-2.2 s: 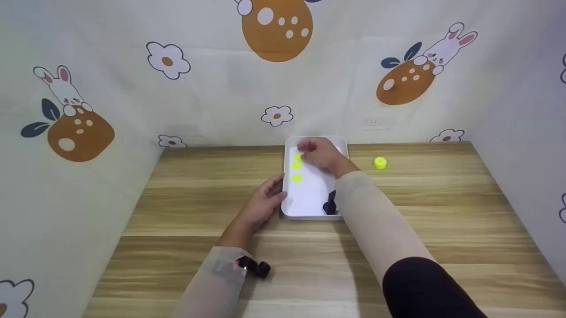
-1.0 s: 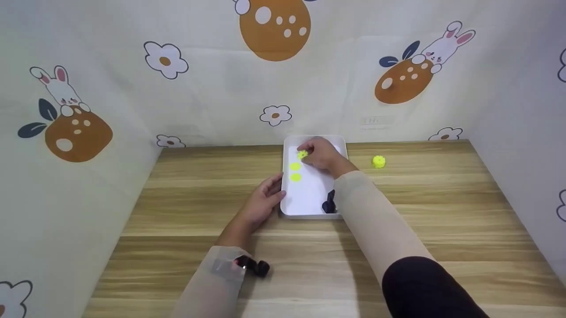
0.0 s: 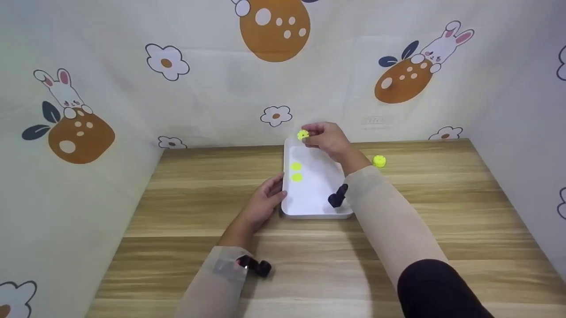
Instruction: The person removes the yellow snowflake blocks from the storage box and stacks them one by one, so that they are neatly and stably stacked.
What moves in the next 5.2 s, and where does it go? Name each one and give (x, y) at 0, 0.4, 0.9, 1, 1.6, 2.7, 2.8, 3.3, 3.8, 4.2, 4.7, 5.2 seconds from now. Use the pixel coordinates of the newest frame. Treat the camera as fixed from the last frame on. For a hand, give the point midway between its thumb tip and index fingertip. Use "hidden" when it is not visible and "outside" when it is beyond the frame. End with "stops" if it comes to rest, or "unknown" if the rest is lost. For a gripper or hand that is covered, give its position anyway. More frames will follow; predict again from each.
yellow snowflake block: (302, 135) (321, 134) (358, 137) (361, 138) (379, 146) (381, 159) stops
right hand: (299, 138) (317, 135) (356, 137) (361, 138) (379, 144) (381, 157) (382, 157) (384, 153) (362, 144) (333, 151) (301, 148) (296, 153)

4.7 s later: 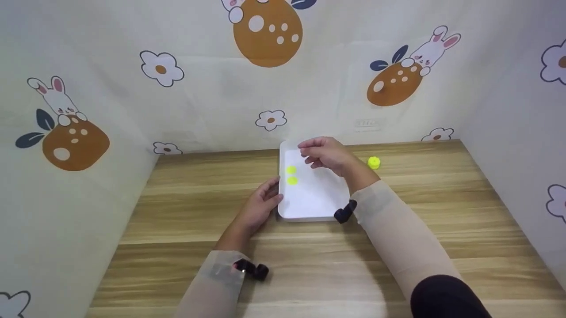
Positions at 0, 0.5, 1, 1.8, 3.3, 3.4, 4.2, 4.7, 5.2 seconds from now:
yellow snowflake block: (291, 170) (291, 170) (291, 170) (291, 170) (293, 151) (294, 147) (338, 145) (363, 148) (374, 154)
right hand: (296, 152) (291, 157) (288, 161) (289, 169) (289, 151) (291, 146) (337, 143) (362, 145) (373, 153)

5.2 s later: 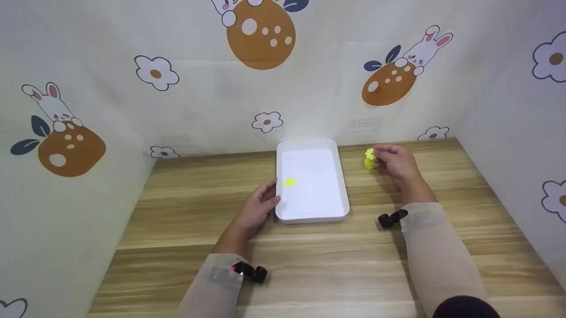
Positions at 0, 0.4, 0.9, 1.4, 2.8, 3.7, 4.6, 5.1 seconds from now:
right hand: (370, 152) (374, 155) (374, 157) (375, 157) (339, 154) (294, 152) (284, 169) (287, 179)

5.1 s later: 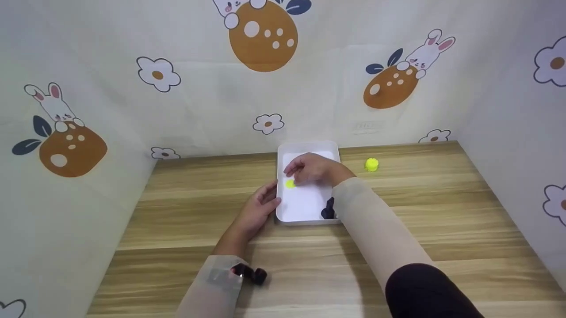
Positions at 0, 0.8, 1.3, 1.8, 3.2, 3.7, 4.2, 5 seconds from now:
yellow snowflake block: (290, 184) (292, 180) (291, 170) (294, 150) (368, 150) (372, 155) (374, 158) (372, 163)
right hand: (288, 181) (289, 183) (287, 170) (291, 149) (367, 148) (373, 154) (375, 157) (376, 159)

